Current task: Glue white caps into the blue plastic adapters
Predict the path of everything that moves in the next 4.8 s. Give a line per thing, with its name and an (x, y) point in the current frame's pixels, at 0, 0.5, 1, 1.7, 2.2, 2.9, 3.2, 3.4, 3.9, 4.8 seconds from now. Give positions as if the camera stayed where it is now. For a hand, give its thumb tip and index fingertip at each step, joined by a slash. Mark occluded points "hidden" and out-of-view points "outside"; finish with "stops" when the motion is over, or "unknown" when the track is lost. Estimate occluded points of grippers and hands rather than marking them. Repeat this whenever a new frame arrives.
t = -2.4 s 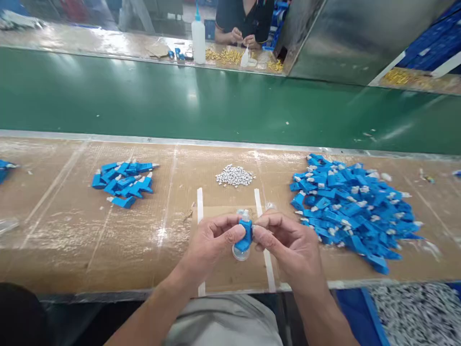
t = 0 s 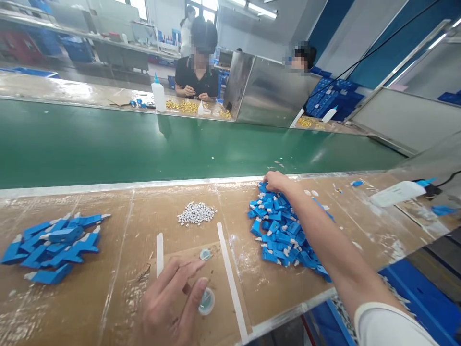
blue plastic adapter with white tip: hidden (244, 229) (206, 272) (215, 284) (197, 294) (178, 273) (177, 271) (176, 272) (177, 273) (204, 293)
thin wooden glue stick: hidden hidden hidden hidden hidden (212, 301) hidden hidden hidden (210, 280)
left hand: (201, 282)/(209, 263) (218, 275)/(220, 244) (208, 277)/(213, 273) (224, 290)/(208, 307) (199, 287)/(200, 287) (178, 268)/(180, 270) (176, 267)/(178, 269) (176, 267)/(178, 271) (177, 268)/(178, 272) (201, 281)/(210, 292)
right hand: (259, 182)/(261, 177) (251, 233)/(243, 227) (241, 274)/(236, 260) (223, 291)/(217, 284) (232, 289)/(223, 263) (215, 296)/(215, 303) (212, 299)/(210, 296) (210, 297)/(207, 296) (212, 304)/(207, 308) (224, 275)/(223, 277)

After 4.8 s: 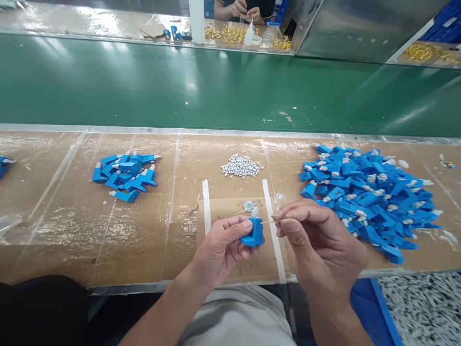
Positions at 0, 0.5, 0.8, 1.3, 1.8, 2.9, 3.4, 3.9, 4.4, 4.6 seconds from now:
blue plastic adapter with white tip: (254, 232) (251, 231) (251, 230) (253, 235) (243, 228) (217, 217) (221, 219) (250, 220) (271, 230) (271, 229)
thin wooden glue stick: (268, 222) (265, 221) (260, 224) (263, 226) (269, 238) (240, 203) (238, 203) (261, 200) hidden hidden
small white cap: hidden hidden hidden hidden hidden hidden hidden (273, 195) (290, 213) (293, 215)
left hand: (252, 221)/(260, 232) (250, 220)/(256, 234) (247, 221)/(253, 235) (251, 225)/(258, 235) (238, 226)/(253, 224) (217, 220)/(225, 209) (218, 218)/(228, 212) (247, 215)/(257, 210) (267, 223)/(275, 220) (268, 223)/(276, 221)
right hand: (285, 220)/(286, 222) (280, 219)/(280, 221) (271, 230)/(271, 232) (273, 232)/(274, 233) (282, 236)/(280, 237) (252, 175)/(246, 179) (249, 176)/(245, 184) (277, 194)/(272, 199) (293, 211)/(289, 218) (296, 213)/(293, 218)

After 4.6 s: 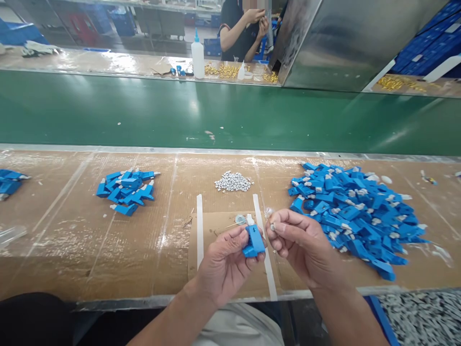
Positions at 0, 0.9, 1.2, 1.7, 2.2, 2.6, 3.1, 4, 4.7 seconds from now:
blue plastic adapter with white tip: (254, 240) (246, 233) (244, 234) (243, 233) (243, 234) (250, 240) (254, 246) (252, 247) (251, 250)
small white cap: (272, 227) hidden hidden hidden (287, 227) (276, 232) (261, 238) (259, 239) (257, 243)
left hand: (250, 234)/(259, 233) (243, 231)/(251, 227) (242, 232)/(250, 228) (239, 231)/(249, 228) (239, 229)/(249, 227) (246, 232)/(254, 233) (251, 238)/(261, 240) (251, 242)/(260, 247) (250, 250)/(259, 246)
right hand: (273, 224)/(273, 230) (295, 230)/(288, 221) (297, 228)/(293, 226) (302, 228)/(298, 230) (289, 228)/(287, 223) (278, 232)/(276, 233) (262, 238)/(260, 245) (262, 239)/(260, 245) (261, 243)/(261, 253)

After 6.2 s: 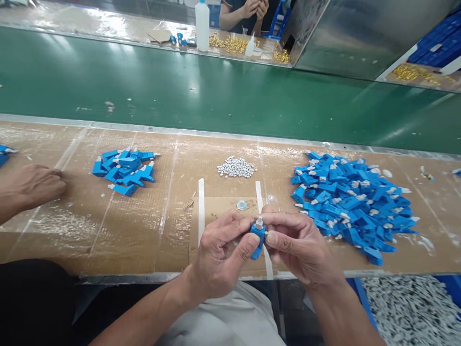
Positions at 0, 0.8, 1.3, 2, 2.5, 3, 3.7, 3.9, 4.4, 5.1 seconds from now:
blue plastic adapter with white tip: (257, 239) (244, 233) (202, 213) hidden hidden hidden hidden hidden hidden hidden
blue plastic adapter with white tip: hidden hidden hidden hidden (316, 165) (217, 195) (212, 205) (217, 206) (237, 221) (247, 229)
thin wooden glue stick: hidden hidden (228, 217) hidden hidden (250, 210) (253, 217) (255, 219) (257, 226) (256, 220)
small white cap: (265, 235) (247, 221) hidden hidden hidden hidden hidden hidden hidden hidden
left hand: (257, 238)/(268, 240) (242, 222)/(252, 233) (194, 197)/(202, 200) (248, 220)/(263, 207) (265, 201)/(280, 205) (216, 199)/(221, 192) (209, 202)/(210, 199) (214, 204)/(216, 202) (233, 214)/(240, 217) (244, 220)/(252, 227)
right hand: (263, 234)/(256, 218) (265, 227)/(247, 215) (271, 225)/(248, 211) (322, 141)/(323, 141) (330, 159)/(305, 155) (258, 221)/(256, 211) (242, 238)/(236, 240) (248, 239)/(245, 244) (274, 217)/(271, 221) (268, 217)/(268, 220)

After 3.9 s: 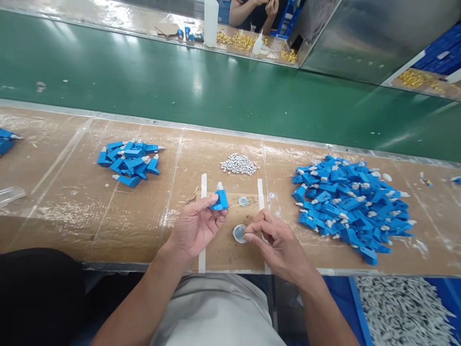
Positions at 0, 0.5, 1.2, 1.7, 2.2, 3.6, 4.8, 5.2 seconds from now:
blue plastic adapter with white tip: (220, 200) (239, 214) (249, 223) (249, 224) (220, 208) (228, 204) (245, 215) (245, 219)
thin wooden glue stick: (256, 214) (259, 220) (259, 214) (258, 216) (246, 228) hidden hidden hidden
small white cap: hidden hidden hidden hidden hidden (268, 191) (260, 209) (258, 210)
left hand: (217, 198)/(219, 195) (236, 207)/(242, 211) (246, 214)/(253, 221) (247, 215)/(255, 220) (218, 204)/(229, 205) (225, 198)/(233, 200) (244, 202)/(247, 215) (247, 207)/(248, 216)
right hand: (249, 233)/(246, 238) (276, 212)/(273, 216) (270, 211)/(270, 213) (266, 215)/(265, 218) (255, 225)/(254, 229) (268, 190)/(263, 198) (263, 208)/(258, 212) (264, 212)/(260, 213)

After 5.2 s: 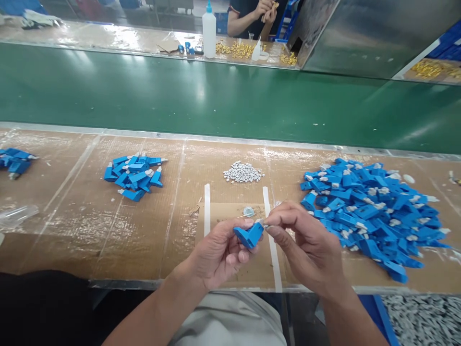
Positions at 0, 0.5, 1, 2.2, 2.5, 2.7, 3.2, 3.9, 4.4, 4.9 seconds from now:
blue plastic adapter with white tip: (251, 235) (254, 238) (253, 239) (270, 250) (271, 247) (253, 240) (253, 246) (120, 169) hidden hidden
small white cap: (264, 226) (264, 231) (262, 233) (277, 238) (282, 240) (257, 230) (258, 237) hidden hidden hidden
left hand: (252, 222)/(254, 232) (253, 224)/(257, 235) (254, 229)/(257, 236) (276, 235)/(281, 251) (271, 231)/(277, 249) (258, 231)/(269, 240) (255, 234)/(262, 244) (127, 162)/(128, 160) (264, 241)/(284, 228) (265, 242)/(281, 234)
right hand: (271, 228)/(266, 230) (274, 233)/(266, 233) (274, 236)/(262, 237) (280, 243)/(268, 228) (285, 239)/(264, 220) (278, 241)/(260, 219) (262, 244)/(248, 228) (297, 256)/(284, 238) (349, 150)/(349, 149) unknown

